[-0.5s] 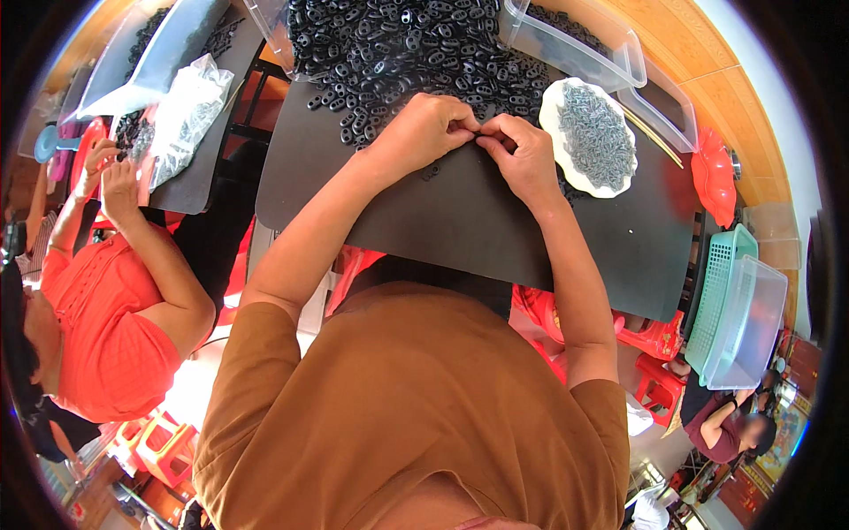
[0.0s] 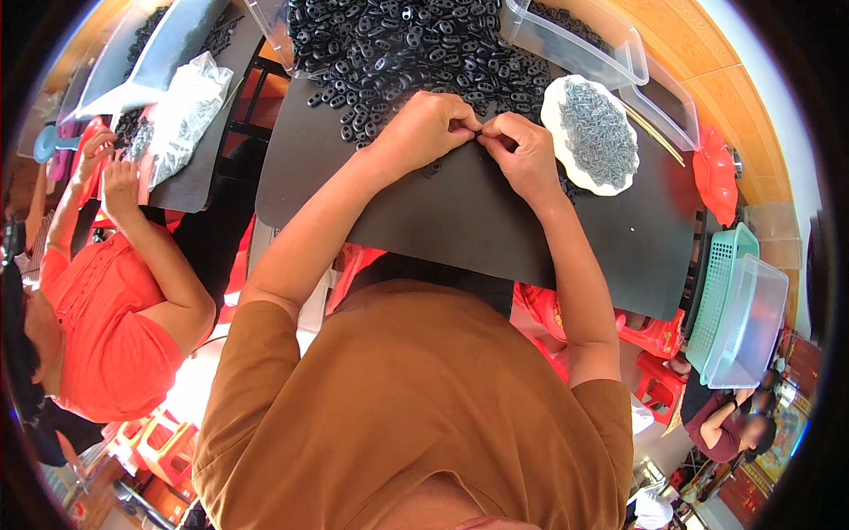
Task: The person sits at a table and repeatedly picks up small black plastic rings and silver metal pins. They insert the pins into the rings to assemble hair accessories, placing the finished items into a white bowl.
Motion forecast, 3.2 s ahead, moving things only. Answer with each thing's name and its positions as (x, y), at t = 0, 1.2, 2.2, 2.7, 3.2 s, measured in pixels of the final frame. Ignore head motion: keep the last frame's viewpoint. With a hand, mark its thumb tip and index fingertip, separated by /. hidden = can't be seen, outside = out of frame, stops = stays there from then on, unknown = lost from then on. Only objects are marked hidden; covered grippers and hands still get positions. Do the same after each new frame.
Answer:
small black plastic ring: (431, 168) (431, 168) (466, 138) (488, 117) (487, 111)
silver metal pin: hidden hidden hidden (566, 124) (496, 114)
left hand: (469, 131)/(473, 124) (443, 126)/(446, 118) (461, 144)/(472, 134) (481, 119)/(482, 113) (482, 119)/(483, 102)
right hand: (481, 137)/(491, 137) (581, 29)/(584, 15) (570, 128)/(571, 115) (573, 128)/(573, 124) (495, 123)/(496, 107)

